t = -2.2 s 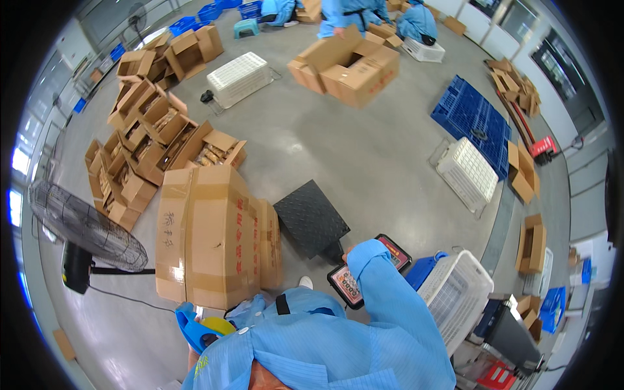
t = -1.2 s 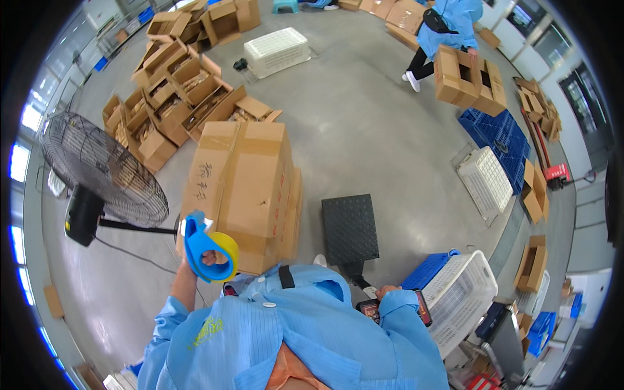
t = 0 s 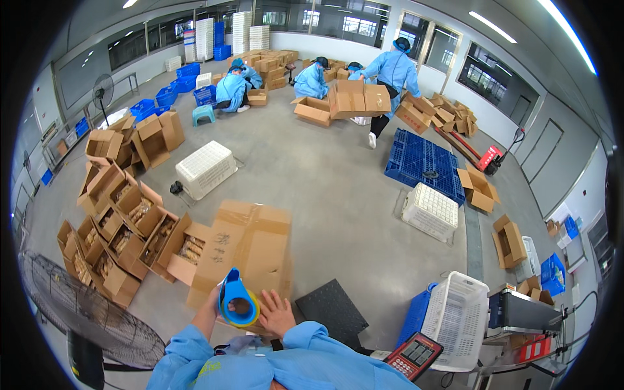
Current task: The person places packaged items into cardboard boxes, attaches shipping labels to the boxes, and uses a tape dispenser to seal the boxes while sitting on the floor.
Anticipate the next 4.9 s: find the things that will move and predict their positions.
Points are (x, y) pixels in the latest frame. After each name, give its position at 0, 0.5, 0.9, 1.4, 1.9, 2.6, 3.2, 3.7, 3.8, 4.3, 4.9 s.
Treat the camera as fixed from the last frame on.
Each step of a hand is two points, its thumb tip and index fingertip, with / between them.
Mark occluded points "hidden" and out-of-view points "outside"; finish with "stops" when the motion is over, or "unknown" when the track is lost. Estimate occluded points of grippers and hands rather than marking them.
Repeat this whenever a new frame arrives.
blue tape dispenser with yellow tape: (238, 302) (246, 250) (255, 257) (264, 224) (266, 228) (260, 178) (266, 153) (253, 138) (248, 139) (250, 135) (267, 118)
stack of sealed cardboard boxes: (244, 258) (263, 210) (265, 203) (274, 192) (277, 192) (332, 145) (333, 135) (346, 132) (343, 127) (351, 126) (338, 71)
left hand: (225, 281)/(235, 291) (242, 230)/(252, 239) (250, 236)/(258, 244) (264, 207)/(267, 213) (270, 211)/(276, 218) (256, 171)/(263, 172) (259, 148)/(266, 146) (248, 136)/(254, 134) (243, 136)/(250, 134) (249, 131)/(256, 130) (262, 115)/(268, 113)
right hand: (261, 315)/(259, 300) (264, 254)/(267, 244) (270, 234)/(272, 228) (282, 209)/(287, 205) (281, 212)/(285, 206) (333, 166)/(337, 162) (316, 155)/(322, 149) (327, 148)/(330, 144) (329, 143)/(331, 137) (341, 134)/(342, 131) (306, 73)/(304, 71)

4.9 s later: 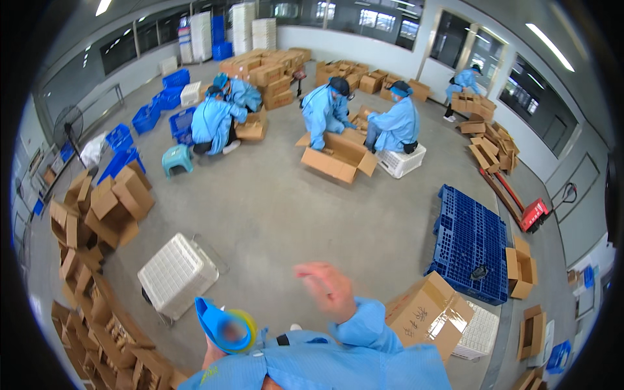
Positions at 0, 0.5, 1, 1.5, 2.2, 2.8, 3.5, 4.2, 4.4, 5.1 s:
blue tape dispenser with yellow tape: (226, 328) (219, 321) (186, 272) (176, 229) (180, 223) (142, 263) (127, 310) (127, 342) (138, 358) (181, 374)
bundle of white paper labels: hidden hidden hidden (163, 213) (160, 234) (138, 301) (160, 357) (165, 359) (173, 361) (200, 368)
left hand: (215, 310)/(227, 314) (206, 307)/(216, 307) (169, 260)/(176, 260) (162, 214)/(172, 215) (162, 230)/(169, 230) (139, 299)/(142, 295) (161, 356)/(158, 349) (163, 358)/(162, 357) (171, 361)/(171, 361) (197, 368)/(199, 371)
right hand: (306, 281)/(301, 270) (166, 371)/(132, 377) (127, 299)/(107, 304) (198, 218)/(196, 218) (188, 239)/(187, 239) (142, 260)/(147, 271) (125, 311)/(132, 312) (124, 347)/(130, 343) (135, 360)/(142, 357) (178, 377)/(183, 370)

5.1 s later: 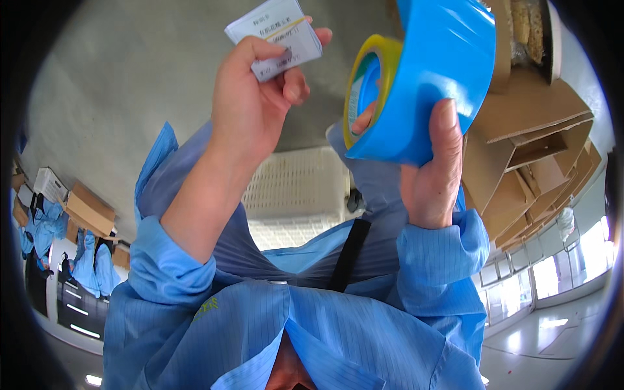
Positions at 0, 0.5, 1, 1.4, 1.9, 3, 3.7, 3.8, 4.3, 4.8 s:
blue tape dispenser with yellow tape: (419, 83) (504, 179) (335, 207) (425, 336) (395, 188) hidden hidden hidden hidden hidden
bundle of white paper labels: (275, 37) (224, 11) (218, 115) (221, 179) (231, 169) (182, 222) outside outside outside hidden
left hand: (280, 47)/(308, 25) (226, 39)/outside (221, 134)/(236, 98) (222, 200)/(241, 156) (228, 182)/(244, 146) (167, 245)/(154, 197) (405, 157)/(394, 106) (423, 158)/(411, 108) (454, 261)/(458, 251) (379, 334)/(397, 334)
right hand: (452, 95)/(388, 82) (515, 232)/(479, 125) (335, 230)/(320, 184) (404, 343)/(422, 319) (381, 187)/(392, 185) (449, 309)/(460, 294) outside outside outside unknown

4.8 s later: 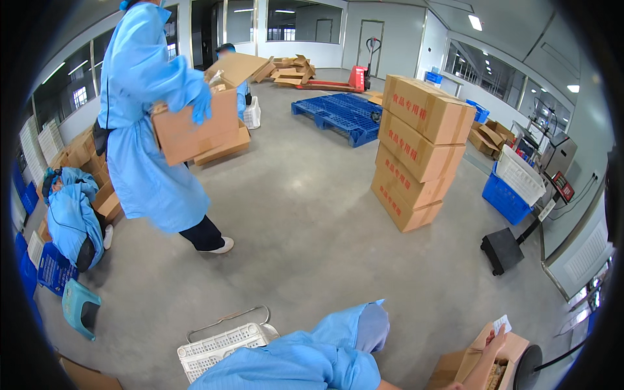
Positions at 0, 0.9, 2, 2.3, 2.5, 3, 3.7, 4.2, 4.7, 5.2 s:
bundle of white paper labels: (501, 325) (456, 347) (444, 334) (454, 352) outside outside outside outside outside outside
cardboard box of packaged corn: (490, 367) (490, 367) (490, 367) (490, 367) (490, 367) (490, 367) (487, 369) (485, 369) (457, 363) (423, 361)
left hand: outside outside outside outside (415, 374)/(418, 375) (460, 326)/(459, 328) (482, 332)/(476, 324) (474, 341)/(470, 338) (412, 337)/(403, 330) (367, 365)/(365, 354)
right hand: (501, 325)/(495, 327) (453, 349)/(457, 351) (445, 333)/(450, 331) (460, 352)/(470, 350) outside/(486, 386) outside outside outside outside outside

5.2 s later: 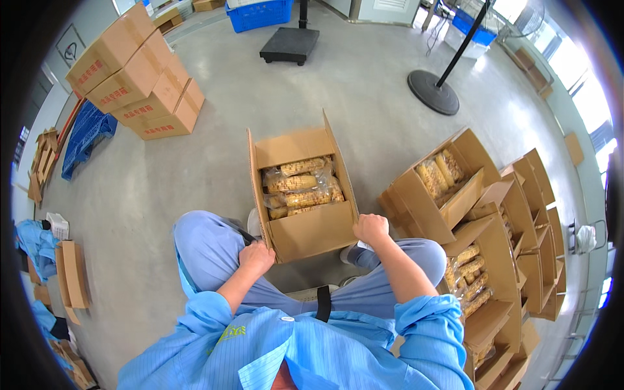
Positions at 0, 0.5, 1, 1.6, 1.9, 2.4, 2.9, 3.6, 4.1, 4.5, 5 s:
bundle of white paper labels: (365, 244) (357, 232) (311, 231) (310, 230) (325, 199) (318, 210) (316, 211) (331, 207) stops
cardboard box of packaged corn: (302, 193) (297, 189) (302, 189) (301, 184) (303, 186) (305, 179) (303, 186) stops
left hand: (272, 249)/(262, 243) (309, 211)/(298, 195) (296, 212)/(291, 192) (306, 158)/(302, 144) (304, 161)/(300, 148) (279, 122)/(280, 118) (289, 175)/(277, 167) (301, 175)/(293, 162) (303, 153)/(284, 140) stops
right hand: (359, 224)/(362, 226) (357, 205)/(364, 206) (312, 209)/(314, 212) (310, 211)/(313, 213) (333, 173)/(332, 175) (326, 189)/(324, 186) (325, 193)/(324, 188) (343, 189)/(342, 186) stops

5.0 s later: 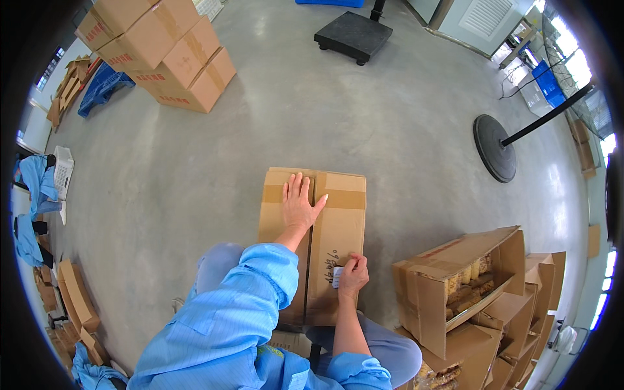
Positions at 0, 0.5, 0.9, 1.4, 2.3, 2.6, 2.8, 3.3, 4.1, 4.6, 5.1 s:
bundle of white paper labels: (338, 277) (369, 286) (351, 291) (345, 232) (330, 208) (332, 207) (338, 207) (287, 191) (243, 204) (243, 203) (247, 199)
cardboard box of packaged corn: (312, 244) (311, 246) (303, 248) (299, 246) (314, 225) (314, 227) (310, 229) (315, 225) (315, 225) (308, 221) (309, 223)
left hand: (324, 197)/(305, 178) (328, 195)/(311, 178) (320, 194)/(308, 180) (321, 191)/(310, 168) (324, 189)/(317, 175) (302, 195)/(288, 177) (320, 218)/(309, 194) (277, 174)/(282, 188) (240, 189)/(232, 203) (240, 189)/(231, 202) (240, 185)/(233, 198)
right hand: (356, 260)/(354, 257) (375, 274)/(372, 269) (361, 278)/(359, 273) (367, 221)/(364, 216) (345, 193)/(343, 191) (348, 190)/(346, 187) (355, 187)/(355, 182) (304, 168)/(306, 171) (313, 164)/(316, 164) (318, 181)/(321, 177) (307, 183)/(309, 187)

